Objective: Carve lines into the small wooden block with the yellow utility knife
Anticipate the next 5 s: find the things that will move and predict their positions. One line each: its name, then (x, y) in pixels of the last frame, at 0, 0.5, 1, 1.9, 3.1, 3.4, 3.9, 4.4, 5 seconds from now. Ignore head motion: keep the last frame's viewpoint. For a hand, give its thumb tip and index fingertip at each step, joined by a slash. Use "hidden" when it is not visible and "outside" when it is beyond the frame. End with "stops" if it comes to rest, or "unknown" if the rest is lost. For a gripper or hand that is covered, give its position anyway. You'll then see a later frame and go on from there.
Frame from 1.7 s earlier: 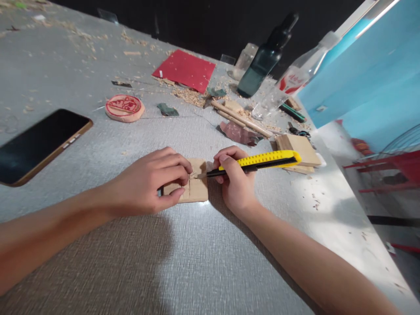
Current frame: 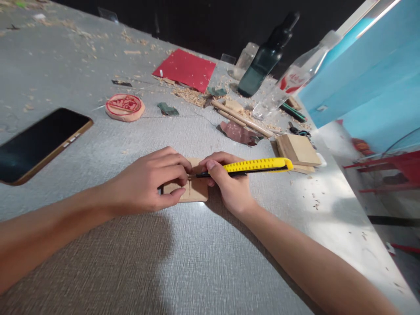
yellow utility knife: (244, 167) (255, 164) (255, 165) (253, 165) (255, 165) (250, 165) (251, 165) (252, 164) (246, 166)
right hand: (206, 160)/(203, 166) (217, 155)/(215, 159) (216, 155)/(213, 159) (210, 163)/(207, 165) (209, 161)/(206, 162) (206, 162)/(203, 165) (206, 162)/(203, 165) (206, 161)/(202, 164) (202, 162)/(201, 166)

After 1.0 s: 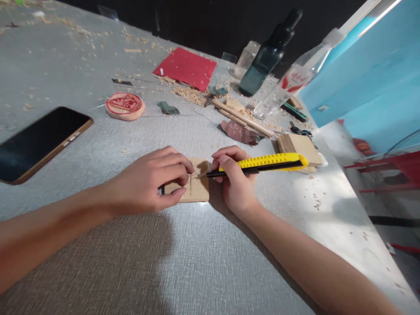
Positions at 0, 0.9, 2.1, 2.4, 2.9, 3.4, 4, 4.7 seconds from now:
yellow utility knife: (257, 164) (255, 165) (256, 165) (252, 164) (253, 164) (254, 164) (248, 165) (247, 166)
right hand: (218, 154)/(214, 158) (211, 163)/(208, 164) (210, 160)/(207, 162) (207, 162)/(204, 165) (207, 161)/(204, 164) (207, 160)/(204, 163) (204, 162)/(202, 166) (203, 162)/(201, 167)

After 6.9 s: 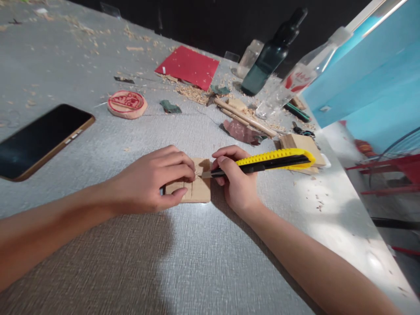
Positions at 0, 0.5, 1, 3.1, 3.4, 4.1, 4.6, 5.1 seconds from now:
yellow utility knife: (261, 163) (261, 166) (264, 161) (250, 152) (253, 146) (247, 148) (249, 155) (250, 149)
left hand: (185, 186)/(193, 184) (186, 186)/(194, 184) (186, 186)/(197, 184) (184, 185)/(196, 187) (187, 185)/(196, 184) (189, 195)/(193, 187) stops
right hand: (216, 157)/(214, 158) (213, 159)/(211, 161) (222, 151)/(220, 153) (219, 152)/(216, 152) (215, 152)/(213, 156) (209, 158)/(202, 159) (208, 163)/(198, 163) (214, 157)/(206, 158)

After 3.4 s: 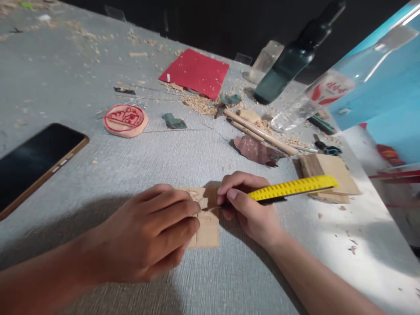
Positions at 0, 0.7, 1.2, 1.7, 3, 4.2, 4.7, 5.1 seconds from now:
yellow utility knife: (276, 192) (270, 201) (273, 213) (275, 203) (282, 222) (279, 206) (272, 200) (274, 198)
left hand: (188, 233)/(199, 227) (190, 242)/(195, 229) (188, 243)/(197, 229) (190, 241)/(198, 229) (186, 244)/(194, 231) stops
right hand: (224, 191)/(221, 197) (216, 200)/(207, 205) (215, 207)/(202, 212) (223, 199)/(213, 204) (217, 212)/(206, 224) (213, 202)/(203, 203) (216, 205)/(206, 214) (216, 197)/(210, 199)

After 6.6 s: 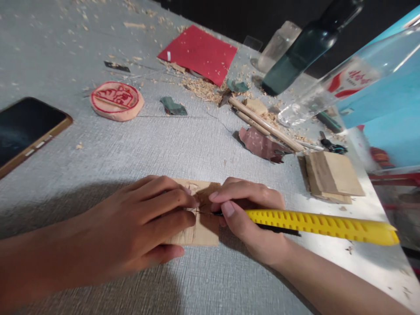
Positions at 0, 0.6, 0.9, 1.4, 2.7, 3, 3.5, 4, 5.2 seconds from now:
yellow utility knife: (299, 222) (301, 217) (299, 220) (297, 222) (312, 215) (312, 213) (309, 223) (309, 207) hidden
left hand: (182, 240)/(194, 225) (183, 238)/(195, 224) (182, 239)/(194, 226) (182, 239)/(194, 226) (181, 236)/(193, 226) (182, 236)/(194, 226) (181, 237)/(195, 225) (182, 238)/(193, 225) (178, 237)/(171, 216)
right hand: (220, 204)/(210, 204) (222, 199)/(213, 203) (220, 203)/(212, 205) (219, 205)/(212, 207) (228, 196)/(220, 204) (228, 194)/(220, 198) (225, 204)/(212, 217) (215, 202)/(203, 216) unknown

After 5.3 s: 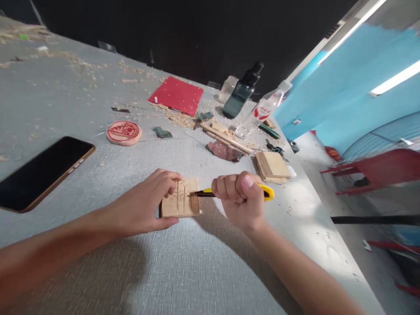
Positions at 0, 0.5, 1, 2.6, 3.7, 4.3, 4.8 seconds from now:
yellow utility knife: (232, 192) (235, 199) (235, 199) (208, 154) (201, 167) (203, 160) (203, 164)
left hand: (175, 214)/(168, 198) (175, 216)/(168, 200) (177, 217)/(173, 201) (174, 217)/(184, 184) unknown
right hand: (238, 173)/(244, 199) (253, 181)/(248, 207) (247, 178)/(242, 206) (184, 148)/(210, 168) (165, 177)/(193, 187) (170, 166)/(198, 179) (170, 167)/(199, 178)

